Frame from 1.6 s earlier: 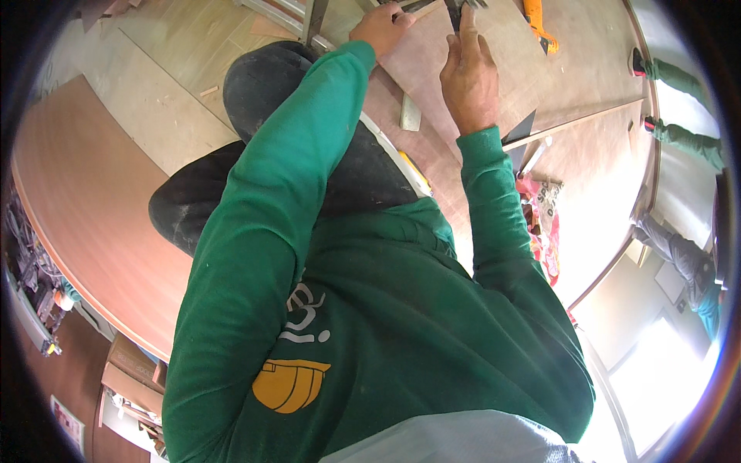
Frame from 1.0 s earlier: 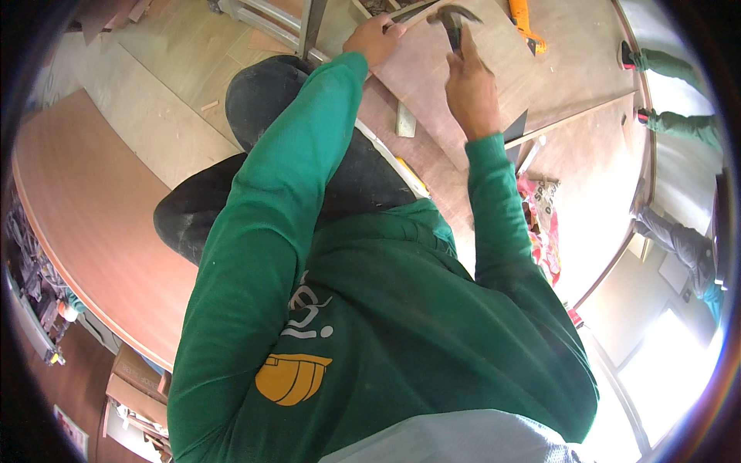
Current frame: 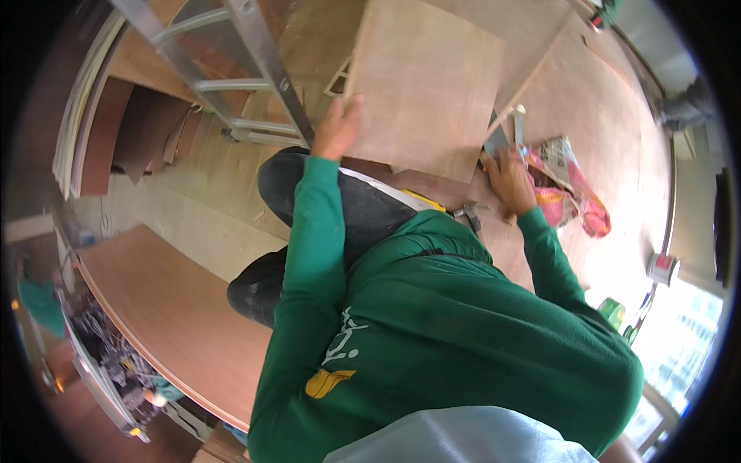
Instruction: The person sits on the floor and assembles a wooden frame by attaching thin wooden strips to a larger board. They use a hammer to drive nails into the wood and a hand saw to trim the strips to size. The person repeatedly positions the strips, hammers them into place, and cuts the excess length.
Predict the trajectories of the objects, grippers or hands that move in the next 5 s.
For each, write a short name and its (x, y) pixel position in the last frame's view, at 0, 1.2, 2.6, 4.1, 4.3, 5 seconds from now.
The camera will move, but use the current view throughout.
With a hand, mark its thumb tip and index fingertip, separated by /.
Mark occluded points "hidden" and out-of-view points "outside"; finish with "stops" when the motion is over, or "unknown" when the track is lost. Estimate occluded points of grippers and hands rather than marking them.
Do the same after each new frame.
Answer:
small plywood board with edge trim: (423, 90) (294, 196) (253, 225) (258, 237) stops
long thin wooden strip: (527, 81) (393, 130) (324, 173) (367, 161) (368, 160) (368, 154)
left hand: (359, 97)/(347, 101) (222, 202)/(208, 190) (294, 232)/(286, 225) (318, 242)/(309, 238) (316, 245)/(310, 243) (319, 250)/(311, 244)
right hand: (484, 170)/(491, 160) (341, 185)/(323, 181) (321, 185)/(302, 186) (364, 166)/(365, 151) (366, 167)/(367, 153) (367, 172)/(371, 154)

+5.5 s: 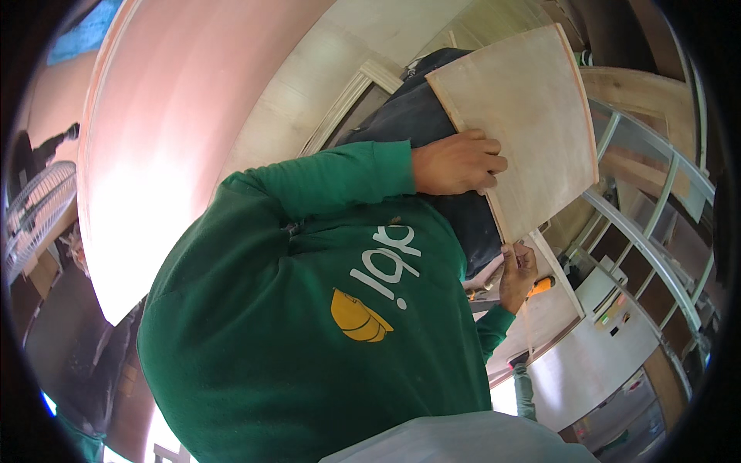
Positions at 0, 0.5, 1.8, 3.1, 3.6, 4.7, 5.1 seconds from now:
small plywood board with edge trim: (521, 127) (523, 130) (523, 130) (529, 151) (524, 137) (530, 131) (544, 146)
long thin wooden strip: (499, 226) (503, 225) (502, 226) (490, 232) (480, 214) (473, 207) (485, 219)
left hand: (478, 190)/(488, 184) (485, 191)/(484, 185) (483, 189)/(483, 185) (466, 170)/(481, 168) (460, 157)/(478, 152) (464, 156)/(480, 154) (478, 164)/(494, 162)
right hand: (506, 247)/(511, 250) (508, 247)/(513, 249) (508, 244)/(512, 247) (462, 325)/(463, 324) (426, 292)/(437, 291) (429, 288)/(430, 294) (387, 296)/(392, 296)

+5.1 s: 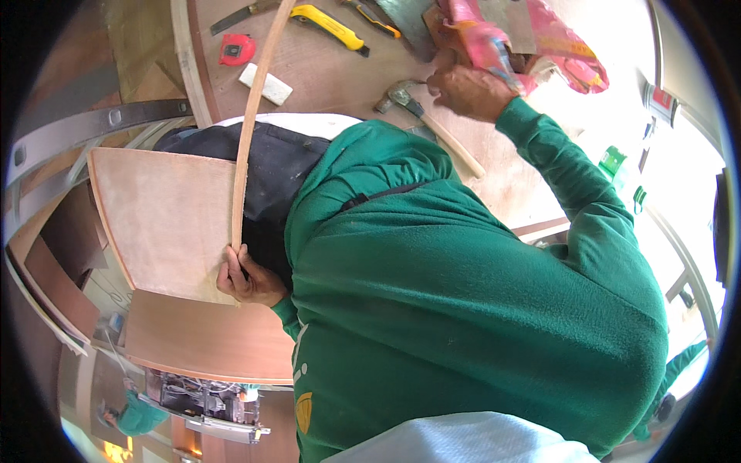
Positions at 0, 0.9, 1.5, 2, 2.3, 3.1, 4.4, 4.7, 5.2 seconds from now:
small plywood board with edge trim: (168, 222) (168, 212) (167, 215) (170, 207) (175, 209) (174, 206) (205, 200) (204, 204) (202, 206)
long thin wooden strip: (251, 106) (272, 69) (264, 80) (265, 98) (268, 100) (267, 103) (242, 143) (246, 146) (247, 147)
hand saw with wooden handle: (411, 23) (411, 23) (411, 23) (403, 16) (457, 10) outside stops
pink printed plastic bag: (521, 44) (524, 44) (539, 46) (564, 48) stops
black pencil with yellow end: hidden hidden hidden hidden (406, 6) (406, 6) (239, 130) (253, 127) (246, 141)
right hand: (441, 107)/(441, 90) outside (545, 8)/outside outside outside outside (234, 139)/(229, 134) (255, 149)/(250, 142) (245, 156)/(246, 147)

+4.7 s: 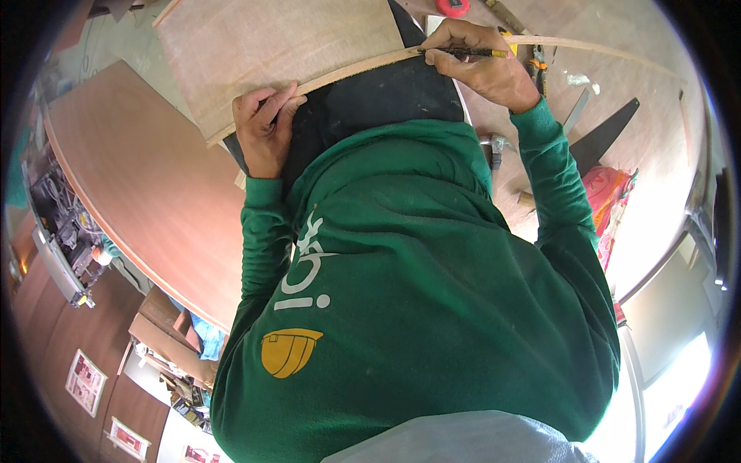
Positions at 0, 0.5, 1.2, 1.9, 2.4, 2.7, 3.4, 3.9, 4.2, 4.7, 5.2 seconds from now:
small plywood board with edge trim: (278, 49) (275, 47) (272, 44) (274, 33) (287, 31) (297, 39) (311, 84) stops
long thin wooden strip: (423, 50) (423, 51) (423, 49) (445, 47) (441, 30) outside outside outside outside outside outside
hand saw with wooden handle: (595, 142) (595, 142) (595, 142) (595, 142) (595, 142) (595, 142) (595, 142) (587, 154) (584, 151) (608, 103) (449, 36)
black pencil with yellow end: (467, 51) (466, 50) (468, 49) (477, 62) (498, 52) outside (509, 5) (526, 111) stops
left hand: (300, 101)/(294, 83) (300, 101)/(294, 84) (300, 103)/(294, 85) (302, 105)/(293, 87) (195, 96)/(193, 90) (218, 124)/(207, 110) outside outside outside outside outside
right hand: (433, 59)/(431, 52) (433, 53)/(433, 50) (435, 50)/(434, 47) (443, 49)/(448, 35) (459, 35)/(456, 19) outside outside (533, 175)/(557, 169) (546, 187)/(558, 193) (577, 188)/(590, 190) (512, 150)/(522, 115)

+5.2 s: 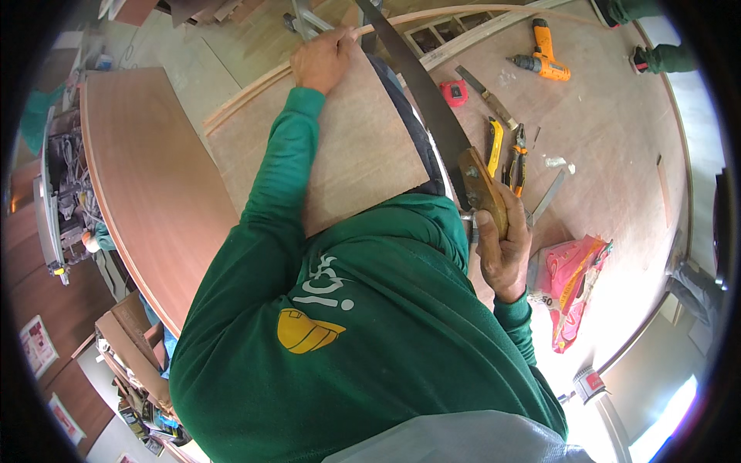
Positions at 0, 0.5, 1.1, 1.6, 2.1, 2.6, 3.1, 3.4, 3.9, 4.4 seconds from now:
long thin wooden strip: (361, 30) (264, 83) (261, 88) (260, 91) (263, 87) (359, 31) (364, 33) (358, 34) (263, 87) (261, 90)
hand saw with wooden handle: (443, 122) (429, 129) (422, 144) (423, 155) (428, 163) (410, 106) (403, 93) (383, 86) (401, 122) (410, 152)
right hand: (483, 215)/(494, 187) (469, 219)/(481, 189) (466, 234)/(478, 200) (463, 237)/(478, 202) (467, 252)/(480, 218) (423, 156)/(437, 125) (423, 146)/(435, 119) (409, 128)/(421, 100) (437, 175)/(450, 141) (455, 231)/(468, 195)

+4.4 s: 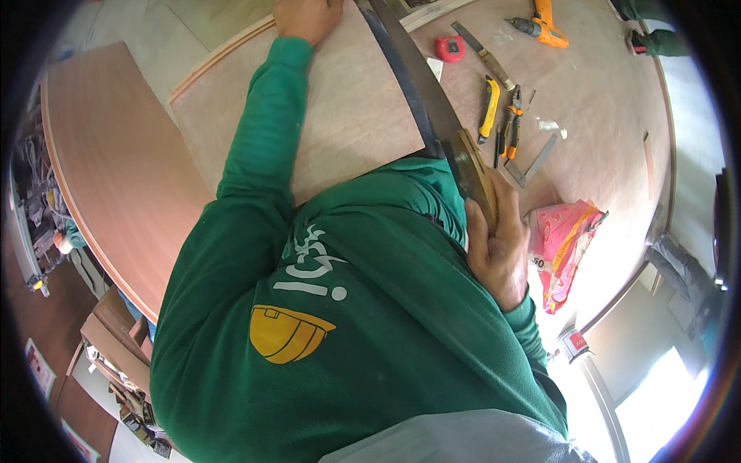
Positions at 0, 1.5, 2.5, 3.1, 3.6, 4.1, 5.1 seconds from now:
long thin wooden strip: (234, 43) (226, 48) (215, 62) (212, 64) (216, 56) stops
hand saw with wooden handle: (434, 102) (397, 30) (425, 73) (410, 55) (374, 3) (379, 9) (425, 72)
right hand: (469, 193)/(485, 154) (430, 84)/(441, 52) (476, 145)/(482, 109) (458, 123)/(463, 86) (405, 43)/(410, 13) (411, 51)/(417, 21) (466, 143)/(472, 111)

